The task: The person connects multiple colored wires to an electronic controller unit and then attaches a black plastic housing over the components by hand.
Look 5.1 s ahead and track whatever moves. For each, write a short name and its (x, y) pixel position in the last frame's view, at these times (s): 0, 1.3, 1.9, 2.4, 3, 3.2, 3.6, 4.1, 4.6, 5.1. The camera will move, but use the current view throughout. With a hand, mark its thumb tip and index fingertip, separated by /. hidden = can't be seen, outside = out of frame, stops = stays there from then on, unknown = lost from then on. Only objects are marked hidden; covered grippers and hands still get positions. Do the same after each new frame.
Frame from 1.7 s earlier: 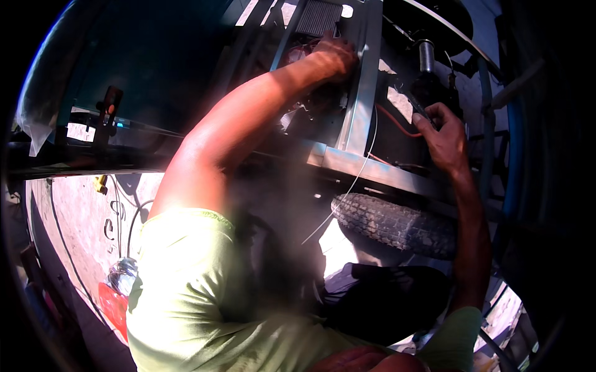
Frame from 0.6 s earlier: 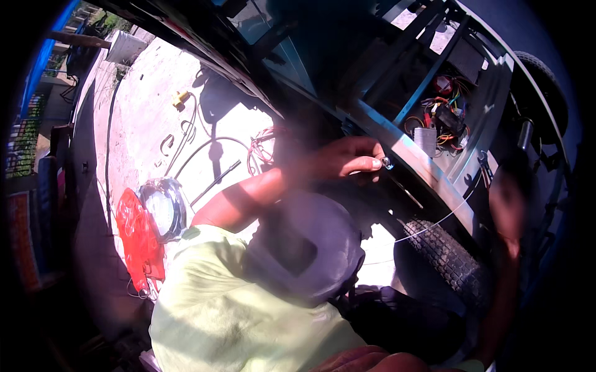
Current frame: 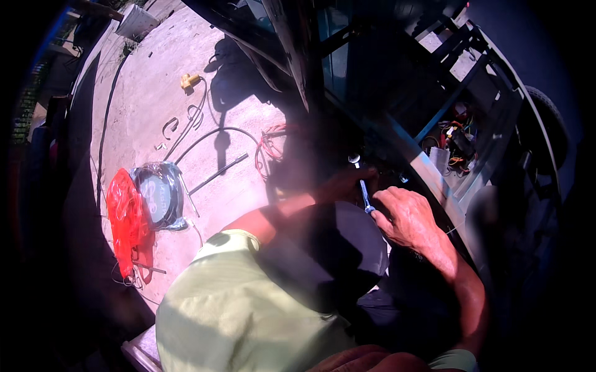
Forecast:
small silver finned module: (439, 160) (439, 160) (434, 153) (444, 156) (457, 159) (463, 162) (460, 172) (482, 170) (479, 177) (485, 194)
left hand: (369, 165)/(375, 176) (246, 196)/(239, 195) (257, 191)/(251, 189) (261, 192)/(256, 190) (269, 189)/(265, 188) (274, 188)/(270, 186) (281, 187)/(280, 186) (285, 191)/(286, 187) (379, 151)/(386, 145) (441, 161)/(445, 157)
right hand: (380, 214)/(380, 199) (460, 157)/(469, 141) (423, 159)/(434, 140) (435, 166)/(446, 159) (461, 155)/(464, 152) (468, 153)/(471, 154) (467, 150)/(462, 150) (480, 147)/(469, 143) (467, 182)/(467, 177) (481, 192)/(482, 187)

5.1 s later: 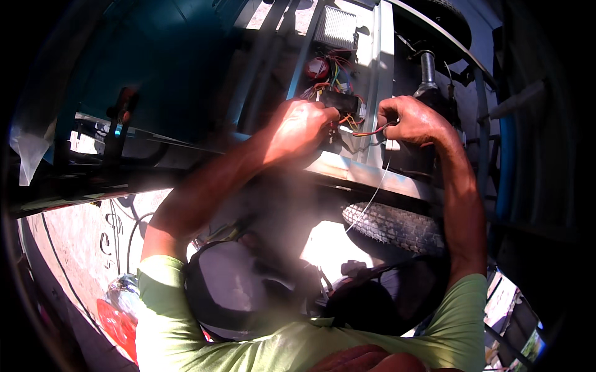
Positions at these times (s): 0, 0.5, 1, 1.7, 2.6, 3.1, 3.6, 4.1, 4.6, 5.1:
small silver finned module: (393, 135) (399, 151) (400, 152) (363, 144) (290, 78) (294, 80) (301, 91) hidden hidden hidden
black terminal block with colored wires: (339, 101) (349, 103) (349, 105) hidden (314, 94) (321, 93) (328, 92) (337, 99) (332, 97) (328, 96)
left hand: (327, 130)/(330, 122) (327, 114)/(338, 103) (325, 116)/(341, 105) (316, 128)/(332, 106) (275, 92)/(272, 84) (283, 94)/(277, 88) (301, 98)/(295, 91) (319, 80)/(312, 79) (299, 94)/(298, 87) (303, 77)/(301, 78)
right hand: (390, 133)/(389, 126) (380, 145)/(381, 138) (381, 140)/(375, 132) (358, 127)/(343, 110) (313, 104)/(313, 82) (320, 101)/(319, 85) (337, 93)/(340, 85) (337, 92)/(344, 87) (337, 91)/(342, 85) (335, 92)/(338, 86)

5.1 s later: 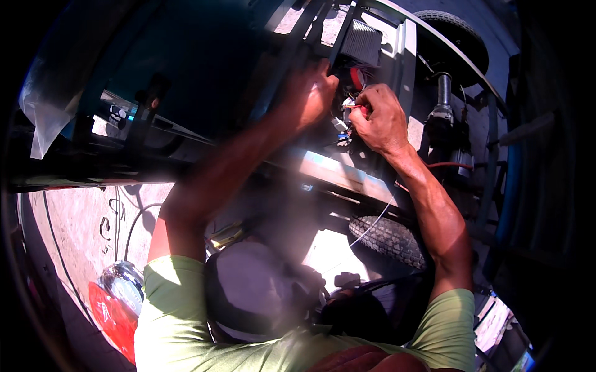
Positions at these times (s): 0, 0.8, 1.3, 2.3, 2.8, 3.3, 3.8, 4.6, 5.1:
left hand: (331, 90)/(329, 90) (332, 112)/(330, 102) (335, 101)/(341, 88) (334, 97)/(336, 85) (335, 97)/(333, 87) (340, 94)/(339, 91) (341, 97)/(342, 87) (344, 99)/(346, 86) (344, 105)/(345, 91)
right hand: (361, 109)/(365, 103) (345, 117)/(350, 104) (351, 107)/(357, 93) (350, 91)/(350, 72) (352, 86)/(357, 80) (377, 85)/(384, 72) (374, 78)/(377, 67) (368, 82)/(370, 78) (362, 82)/(366, 86)

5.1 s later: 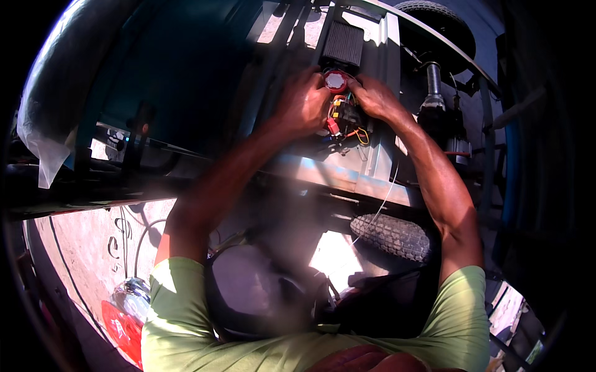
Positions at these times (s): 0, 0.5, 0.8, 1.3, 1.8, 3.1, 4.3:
left hand: (331, 106)/(330, 92) (336, 107)/(335, 91) (323, 94)/(319, 88) (306, 100)/(304, 93) (212, 253)/(209, 243) (182, 290)/(168, 296) (178, 292)/(166, 298)
right hand: (346, 80)/(351, 83) (351, 91)/(360, 81) (387, 118)/(394, 104) (413, 185)/(412, 170) (411, 189)/(410, 176) (410, 156)/(413, 146) (387, 176)/(392, 176)

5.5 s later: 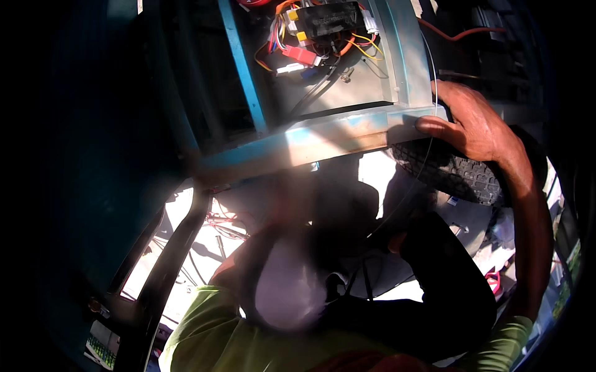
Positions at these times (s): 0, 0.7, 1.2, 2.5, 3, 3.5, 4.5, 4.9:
white and blue sealant tube: hidden (466, 187) (466, 187) (461, 165) (473, 244) (475, 249) stops
left hand: (302, 192)/(299, 176) (292, 181)/(293, 170) (329, 187)/(334, 174) (513, 126)/(502, 85) (514, 116)/(491, 59) (511, 116)/(493, 71) (520, 160)/(510, 123) (521, 160)/(512, 120)
right hand: (416, 119)/(419, 91) (406, 112)/(418, 86) (449, 210)/(447, 199) (452, 171)/(450, 169) (464, 251)/(463, 253) (447, 230)/(449, 227) (502, 192)/(504, 182) (534, 193)/(538, 181)

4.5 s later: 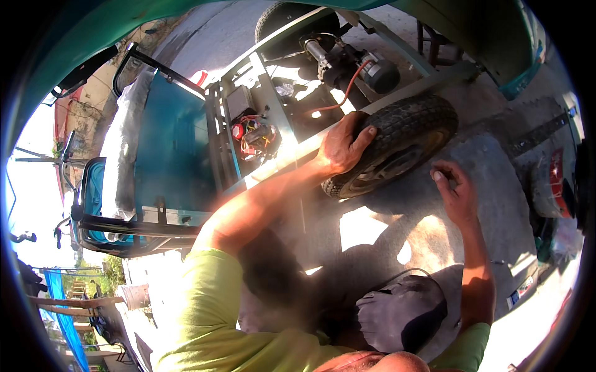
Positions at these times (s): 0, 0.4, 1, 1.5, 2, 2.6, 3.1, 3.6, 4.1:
left hand: (372, 130)/(363, 119) (375, 129)/(365, 116) (266, 162)/(266, 151) (252, 166)/(256, 163) (245, 165)/(245, 156) (258, 178)/(246, 162) (257, 180)/(248, 167) (257, 183)/(248, 173) (259, 181)/(251, 172)
right hand: (437, 176)/(435, 167) (378, 132)/(376, 122) (354, 127)/(361, 116) (354, 127)/(373, 127) (338, 108)/(352, 100) (302, 101)/(306, 98) (301, 108)/(307, 105) (301, 109)/(306, 108) (302, 111)/(307, 110)

